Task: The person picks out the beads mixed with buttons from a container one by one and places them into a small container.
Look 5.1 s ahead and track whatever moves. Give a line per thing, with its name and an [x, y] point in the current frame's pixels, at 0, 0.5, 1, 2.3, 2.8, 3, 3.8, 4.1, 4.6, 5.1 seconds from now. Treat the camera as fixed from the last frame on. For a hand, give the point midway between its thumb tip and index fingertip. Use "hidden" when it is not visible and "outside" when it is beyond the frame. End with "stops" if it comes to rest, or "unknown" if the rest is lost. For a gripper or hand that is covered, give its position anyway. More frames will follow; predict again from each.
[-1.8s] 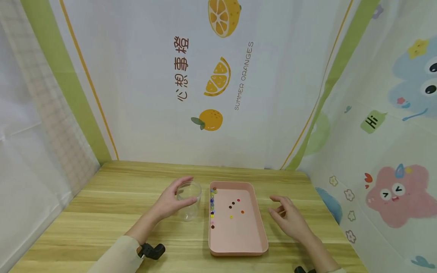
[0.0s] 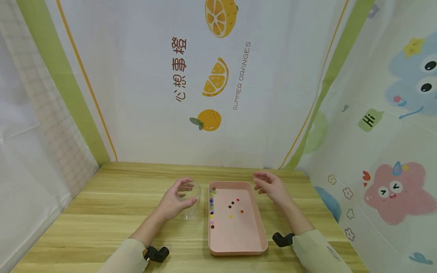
right hand: [250, 177] [237, 178] [227, 179] [213, 187] [212, 190] stops

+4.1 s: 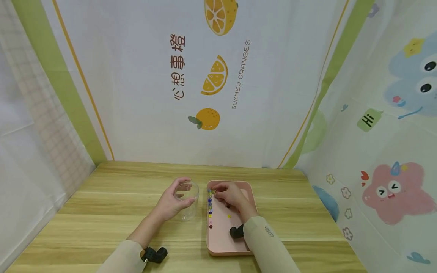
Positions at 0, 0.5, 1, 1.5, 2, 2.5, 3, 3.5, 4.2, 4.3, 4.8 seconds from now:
yellow-green bead: [213, 192] [213, 192] [213, 192] [214, 190] [218, 188] [221, 182] [227, 179] [225, 178] [218, 178] [217, 178] [208, 179]
right hand: [209, 193] [209, 193] [210, 193] [211, 191] [215, 188] [218, 183] [223, 179] [221, 178] [214, 180] [213, 180] [205, 180]

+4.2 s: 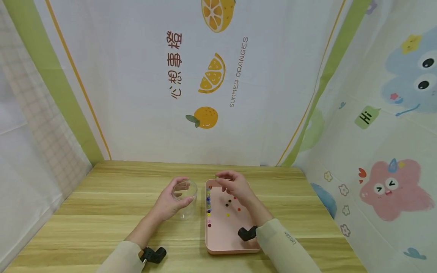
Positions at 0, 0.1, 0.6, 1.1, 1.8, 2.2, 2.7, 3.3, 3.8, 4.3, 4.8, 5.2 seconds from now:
yellow-green bead: [216, 177] [215, 177] [207, 178] [200, 176] [193, 177] [190, 179] [186, 184] hidden hidden hidden hidden hidden
right hand: [213, 178] [211, 179] [203, 179] [196, 178] [188, 178] [185, 180] [183, 184] [187, 179] [197, 173] [207, 175] [212, 178] [212, 181]

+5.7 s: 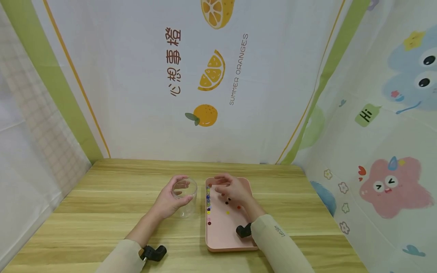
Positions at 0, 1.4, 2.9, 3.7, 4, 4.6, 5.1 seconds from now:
reddish-brown bead: [210, 186] [210, 186] [212, 189] [212, 189] [213, 187] [216, 183] [219, 179]
right hand: [211, 183] [206, 189] [208, 192] [208, 191] [209, 190] [213, 185] [215, 180]

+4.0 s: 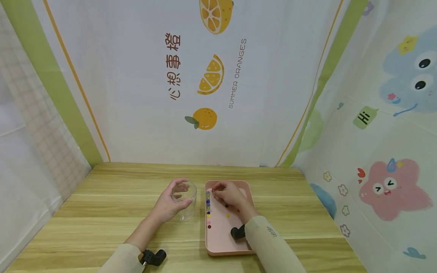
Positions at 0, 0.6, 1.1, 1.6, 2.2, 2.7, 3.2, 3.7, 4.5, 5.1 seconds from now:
reddish-brown bead: [212, 190] [216, 186] [218, 182] [220, 179] [221, 177] [217, 174] [210, 173] [203, 173] [189, 177] [186, 181]
right hand: [209, 192] [213, 188] [215, 183] [217, 180] [217, 178] [212, 176] [206, 175] [198, 174] [184, 177] [181, 183]

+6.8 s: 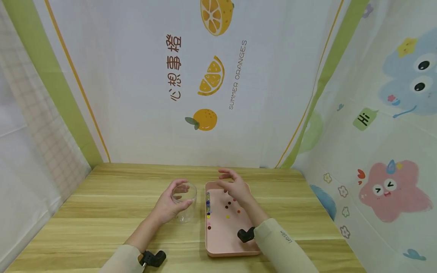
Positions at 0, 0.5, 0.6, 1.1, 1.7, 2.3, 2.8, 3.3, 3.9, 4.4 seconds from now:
right hand: [214, 176] [218, 178] [218, 178] [215, 182] [208, 189] [206, 191] [207, 192] [205, 192] stops

